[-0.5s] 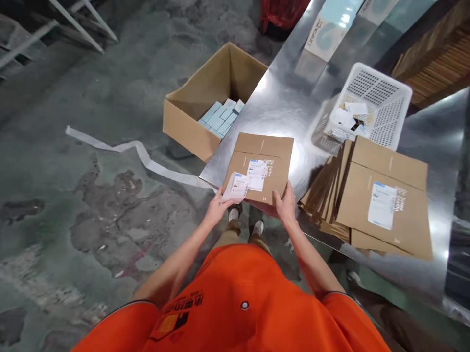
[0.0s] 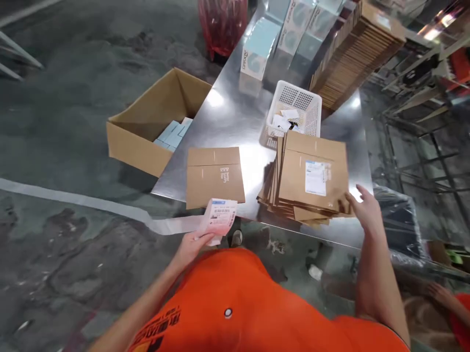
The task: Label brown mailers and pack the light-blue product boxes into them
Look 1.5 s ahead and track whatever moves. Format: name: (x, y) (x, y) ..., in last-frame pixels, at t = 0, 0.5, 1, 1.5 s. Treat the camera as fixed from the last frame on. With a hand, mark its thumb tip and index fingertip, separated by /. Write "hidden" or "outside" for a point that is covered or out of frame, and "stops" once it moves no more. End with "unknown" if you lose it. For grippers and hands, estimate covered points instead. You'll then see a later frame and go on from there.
long white label backing strip: (110, 207) (103, 223) (105, 228) (100, 211)
white shipping label: (220, 217) (217, 227) (220, 191) (216, 178)
left hand: (213, 227)/(214, 225) (222, 243)/(211, 212) (211, 210)/(212, 220) (183, 248)/(185, 253)
right hand: (345, 189)/(355, 180) (219, 217)/(228, 219) (220, 180)/(222, 180) (206, 182)/(208, 171)

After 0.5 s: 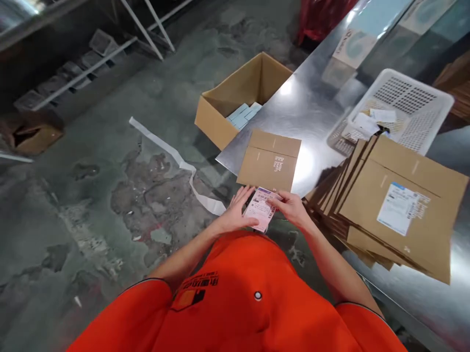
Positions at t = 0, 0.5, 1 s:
white shipping label: (260, 208) (269, 178) (269, 165)
left hand: (260, 224)/(258, 193) (256, 192)/(253, 201) (224, 213)/(224, 218)
right hand: (267, 199)/(272, 206) (273, 168)/(274, 168) (258, 165)/(263, 156)

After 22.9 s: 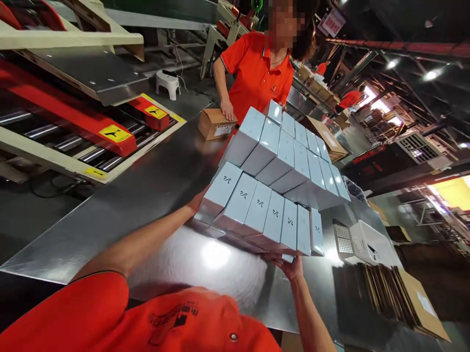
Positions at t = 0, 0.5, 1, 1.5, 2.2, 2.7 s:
row of light-blue product boxes: (266, 219) (267, 215) (276, 210) stops
light-blue product box: (220, 191) (225, 191) (236, 190) (219, 190) (190, 206) (198, 208)
left hand: (213, 181)/(222, 194) (203, 189)/(204, 186) (209, 203)/(216, 195) (228, 211)/(226, 184) (150, 213)/(155, 205) (167, 220)/(171, 206)
right hand: (293, 246)/(287, 244) (291, 247)/(281, 248) (267, 234)/(262, 233) (231, 230)/(229, 227) (221, 266)/(221, 263) (222, 266)/(221, 264)

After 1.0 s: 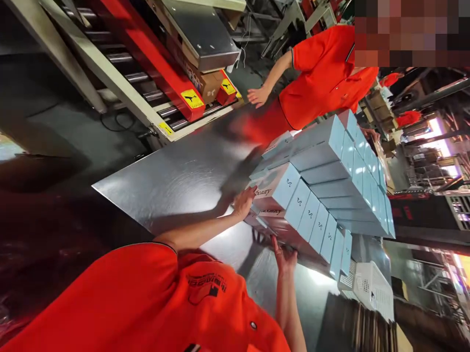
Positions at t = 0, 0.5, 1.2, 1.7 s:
light-blue product box: (276, 190) (273, 187) (247, 194) (253, 199)
left hand: (252, 193)/(256, 187) (274, 210)/(282, 185) (218, 190)/(218, 182) (229, 201)/(230, 187)
right hand: (291, 241)/(285, 238) (261, 225)/(261, 221) (240, 251)/(239, 248) (241, 251)/(239, 248)

